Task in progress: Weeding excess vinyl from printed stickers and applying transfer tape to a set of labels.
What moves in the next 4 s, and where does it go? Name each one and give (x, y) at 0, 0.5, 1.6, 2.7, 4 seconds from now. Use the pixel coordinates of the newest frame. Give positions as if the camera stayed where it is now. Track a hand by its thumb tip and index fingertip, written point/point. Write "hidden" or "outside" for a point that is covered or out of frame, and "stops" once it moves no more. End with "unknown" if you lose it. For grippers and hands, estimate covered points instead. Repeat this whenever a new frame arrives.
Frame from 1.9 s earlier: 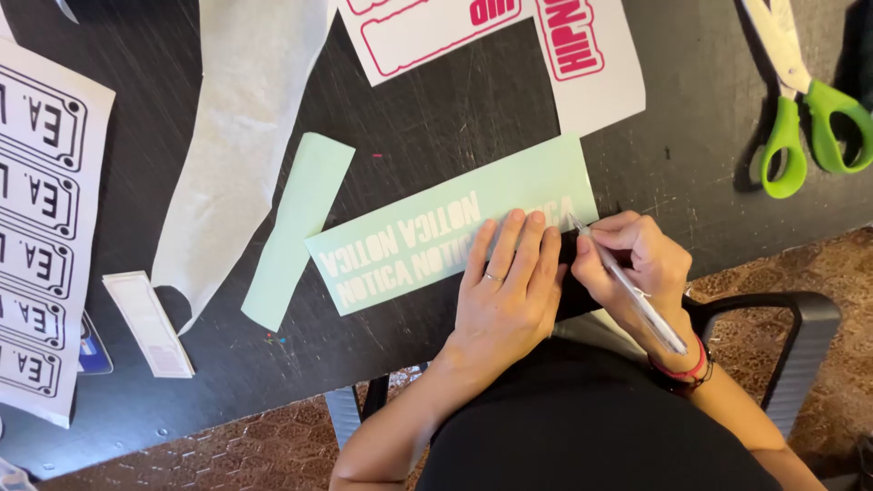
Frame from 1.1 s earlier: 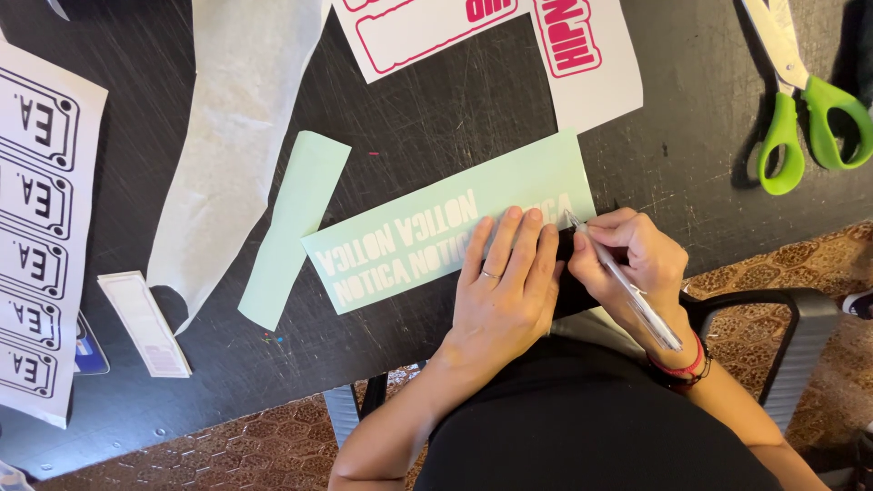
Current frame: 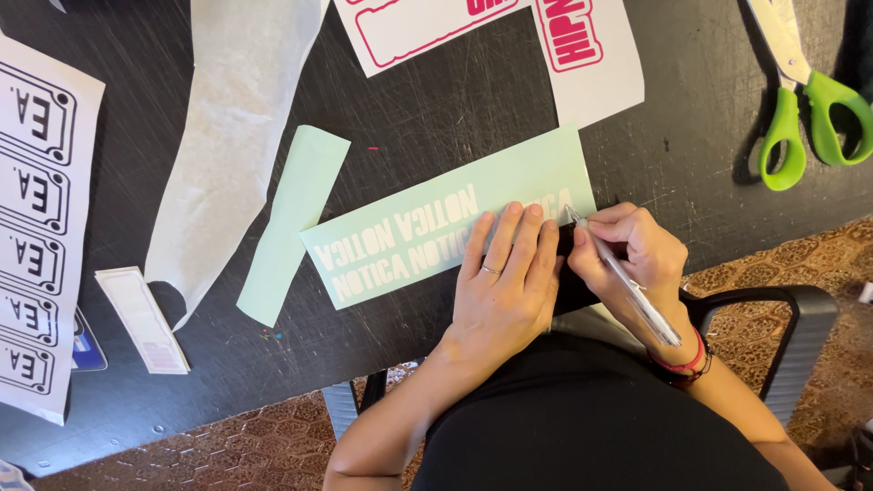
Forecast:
silver weeding pen: (625, 278) (624, 276) (626, 278) (681, 276) (660, 270)
mint green vinyl sheet with NOTICA lettering: (449, 217) (448, 217) (449, 219) (484, 221) (483, 223)
left hand: (555, 255)/(551, 222) (553, 256)/(552, 222) (554, 254)/(553, 222) (626, 283)/(596, 213) (598, 258)/(590, 215)
right hand: (575, 228)/(595, 233) (574, 225)/(594, 233) (574, 228)/(595, 234) (648, 224)/(669, 222) (614, 226)/(632, 228)

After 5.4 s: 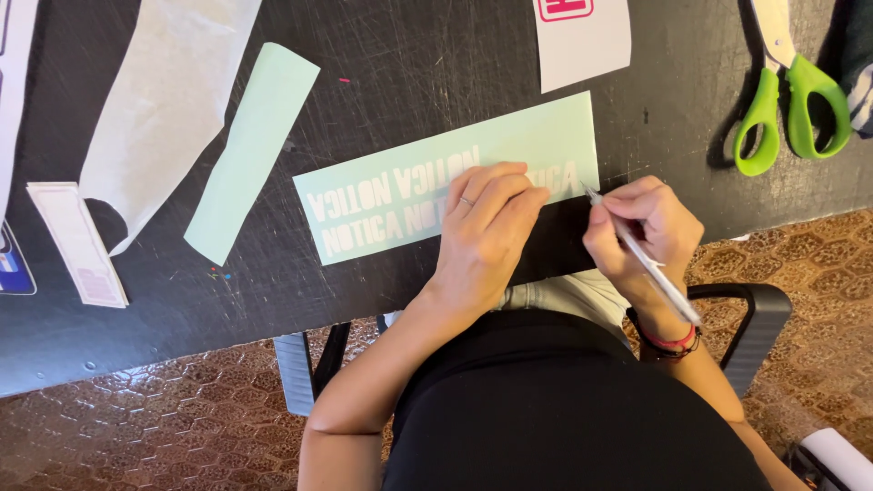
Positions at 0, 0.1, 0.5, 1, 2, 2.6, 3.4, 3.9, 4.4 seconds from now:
left hand: (543, 193)/(543, 195) (542, 189)/(542, 191) (565, 203)/(565, 170) (561, 200)/(565, 169) (562, 200)/(560, 167) (561, 200)/(560, 169) (561, 200)/(559, 167) (560, 199)/(560, 167) (568, 200)/(568, 173)
right hand: (592, 203)/(609, 206) (589, 200)/(603, 204) (579, 202)/(595, 203) (573, 203)/(593, 204) (579, 198)/(599, 200) (577, 199)/(598, 200) (578, 197)/(596, 199) (575, 198)/(594, 204) (604, 206)/(617, 212)

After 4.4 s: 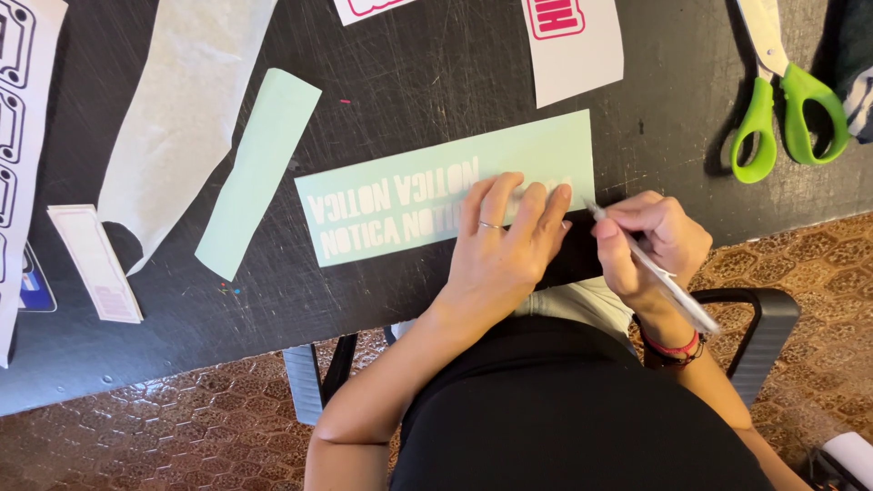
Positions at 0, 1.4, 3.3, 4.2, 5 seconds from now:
silver weeding pen: (653, 269) (692, 263) hidden (650, 224) (674, 281)
left hand: (564, 214)/(562, 187) (417, 270)/(416, 279) unknown
right hand: (601, 218)/(614, 223) (687, 208)/(697, 226) (624, 192)/(608, 156) (628, 231)/(608, 216) (631, 258)/(621, 233)

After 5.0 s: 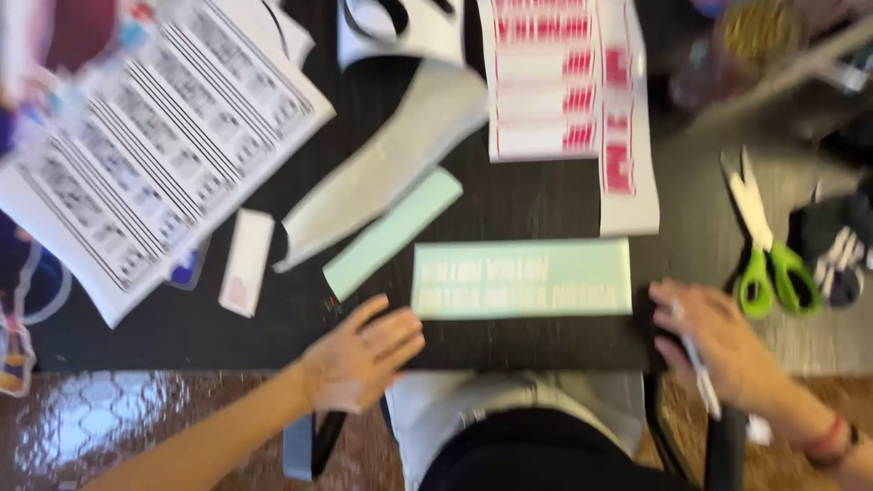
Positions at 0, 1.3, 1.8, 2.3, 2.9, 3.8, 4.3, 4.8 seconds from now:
silver weeding pen: (697, 361) (570, 322) (574, 325) (569, 320) (577, 324) (589, 313) (596, 313) (577, 308)
left hand: (407, 376)/(422, 337) (513, 287)/(509, 278) (514, 280)/(511, 271) (519, 276)/(522, 254) (522, 265)/(522, 270) (524, 256)/(523, 248) (523, 253)/(527, 260) (523, 255)/(523, 262)
right hand: (659, 342)/(656, 311) (531, 287)/(543, 285) (534, 289)/(547, 286) (538, 284)/(542, 282) (534, 292)/(545, 287) (548, 276)/(557, 278) (554, 274)/(561, 279) (537, 272)/(548, 273)

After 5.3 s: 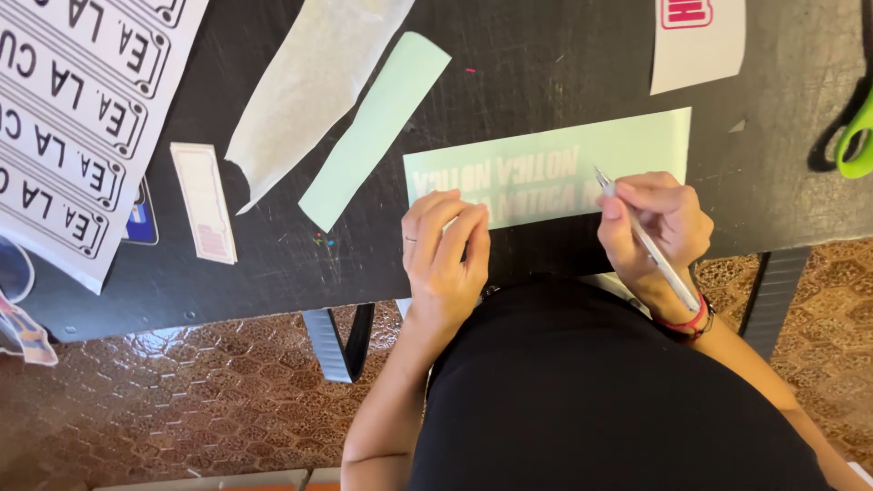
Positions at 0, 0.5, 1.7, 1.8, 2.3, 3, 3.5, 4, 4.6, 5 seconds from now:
silver weeding pen: (647, 241) (567, 238) (564, 231) (567, 230) (565, 229) (570, 234) (622, 269) (584, 265) stops
left hand: (482, 207)/(482, 211) (500, 207)/(494, 200) (500, 203)/(492, 187) (499, 203)/(492, 186) (508, 199)/(494, 170) (491, 194)/(493, 179) (503, 239)/(501, 241) (507, 235)/(513, 231) (512, 233)/(515, 232) (520, 239)/(516, 234)
right hand: (601, 195)/(620, 188) (521, 202)/(533, 198) (524, 197)/(532, 198) (525, 197)/(534, 198) (523, 197)/(533, 196) (521, 209)/(534, 201) (580, 227)/(577, 231) (534, 226)/(550, 227) stops

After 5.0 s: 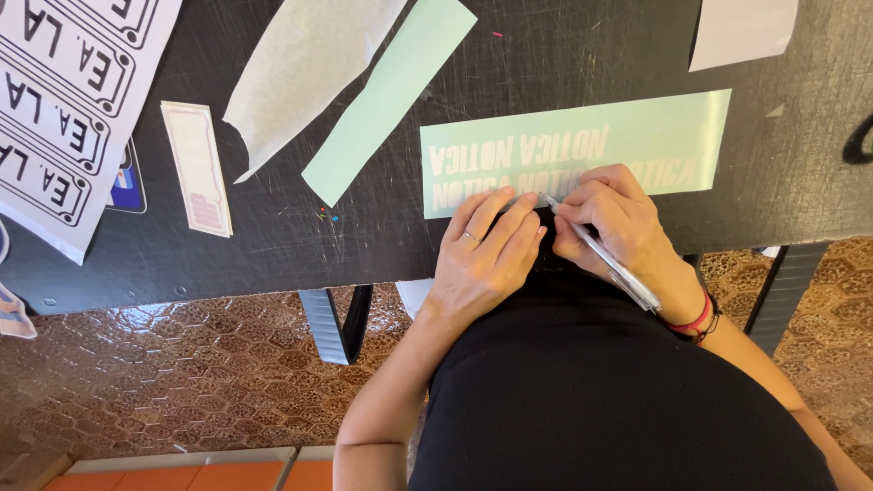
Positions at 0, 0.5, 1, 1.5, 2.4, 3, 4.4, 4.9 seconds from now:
silver weeding pen: (603, 254) (604, 253) (606, 252) (602, 252) (609, 237) (616, 240) (705, 255) (664, 243)
left hand: (542, 222)/(537, 217) (541, 223)/(537, 214) (536, 219)/(534, 214) (533, 219)/(533, 216) (531, 222)/(532, 216) (530, 219)/(530, 215) (519, 208)/(523, 212) (565, 220)/(573, 218)
right hand: (553, 212)/(569, 216) (553, 212)/(568, 216) (555, 211)/(570, 213) (553, 211)/(568, 214) (554, 202)/(570, 199) (558, 207)/(575, 206) (648, 208)/(643, 224) (610, 204)/(630, 211)

